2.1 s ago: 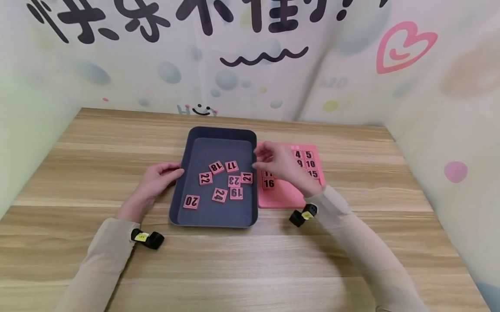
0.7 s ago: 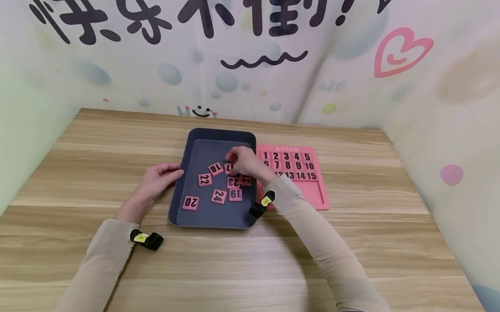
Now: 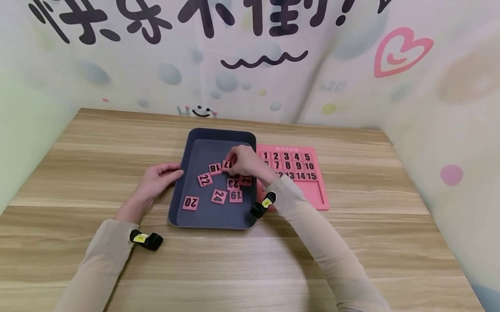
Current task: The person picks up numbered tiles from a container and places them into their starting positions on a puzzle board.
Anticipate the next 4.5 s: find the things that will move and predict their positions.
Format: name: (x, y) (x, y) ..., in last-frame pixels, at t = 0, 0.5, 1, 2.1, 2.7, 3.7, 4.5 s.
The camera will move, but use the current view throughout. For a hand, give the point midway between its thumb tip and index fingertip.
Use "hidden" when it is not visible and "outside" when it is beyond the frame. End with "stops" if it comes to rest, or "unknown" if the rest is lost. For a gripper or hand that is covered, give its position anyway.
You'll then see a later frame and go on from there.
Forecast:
pink number 17 tile: (228, 165) (245, 160) (278, 179) (288, 189) (280, 186) hidden hidden
right hand: (227, 167) (244, 163) (277, 182) (286, 193) (282, 192) (231, 160) (214, 162)

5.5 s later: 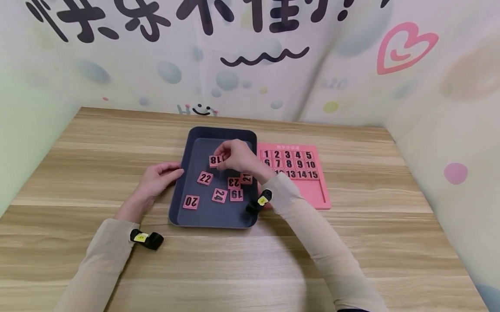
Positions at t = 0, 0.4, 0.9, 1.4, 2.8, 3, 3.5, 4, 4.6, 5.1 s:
pink number 18 tile: (216, 160) (250, 158) (295, 182) (298, 188) (293, 184) stops
right hand: (216, 162) (251, 162) (295, 185) (297, 192) (296, 191) (293, 186) (254, 176) (236, 187) (233, 194) (235, 192)

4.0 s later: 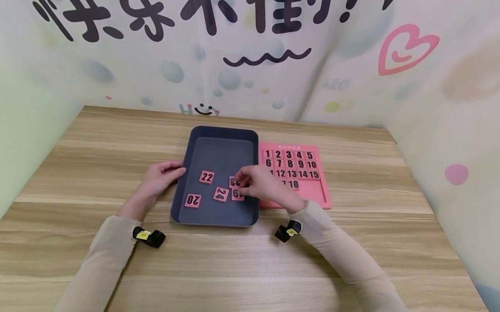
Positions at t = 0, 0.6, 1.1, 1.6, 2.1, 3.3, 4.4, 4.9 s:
pink number 19 tile: (237, 194) (238, 194) (239, 191) (274, 177) (295, 179) (296, 182) (305, 185) (304, 184)
right hand: (237, 187) (234, 193) (236, 191) (272, 180) (292, 180) (292, 181) (306, 188) (306, 187)

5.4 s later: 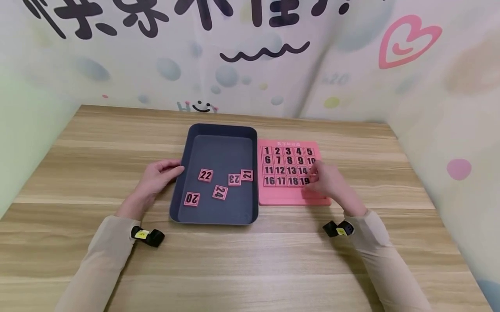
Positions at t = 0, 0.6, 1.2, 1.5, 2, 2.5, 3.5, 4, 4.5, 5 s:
pink number 20 tile: (191, 198) (191, 198) (191, 198) (191, 200) (191, 200) (193, 199) (293, 180) (301, 178) stops
right hand: (306, 181) (250, 171) (194, 197) (190, 201) (192, 203) (196, 201) (294, 184) (300, 180) stops

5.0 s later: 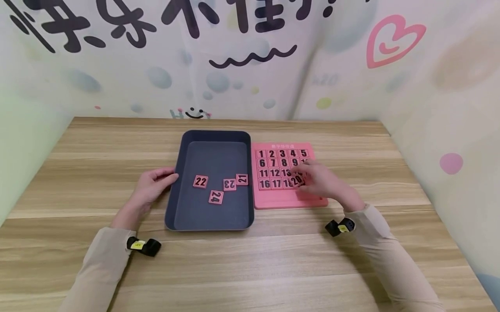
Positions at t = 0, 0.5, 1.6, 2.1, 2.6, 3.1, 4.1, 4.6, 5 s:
pink number 20 tile: (298, 180) (311, 182) stops
pink number 21 tile: (241, 179) (241, 179) (241, 179) (241, 179) (240, 178) (236, 177) (230, 176) (260, 173) (269, 191)
right hand: (294, 181) (308, 184) (309, 180) (256, 171) (233, 176) (230, 175) (228, 177) (258, 176) (270, 193)

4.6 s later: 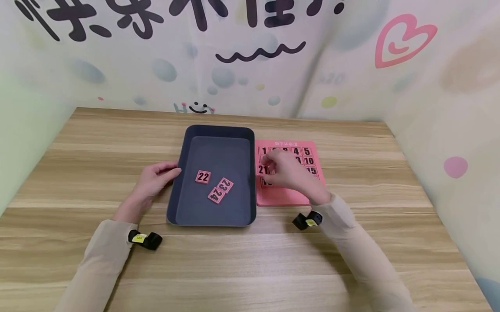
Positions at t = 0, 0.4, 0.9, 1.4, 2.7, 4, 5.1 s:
pink number 21 tile: (263, 170) (272, 189) (273, 190) (269, 192) hidden hidden hidden
pink number 22 tile: (203, 177) (203, 177) (203, 177) (203, 177) (203, 177) (202, 177) (207, 166)
right hand: (261, 173) (272, 190) (272, 190) (270, 193) (205, 165) (198, 174) (208, 168)

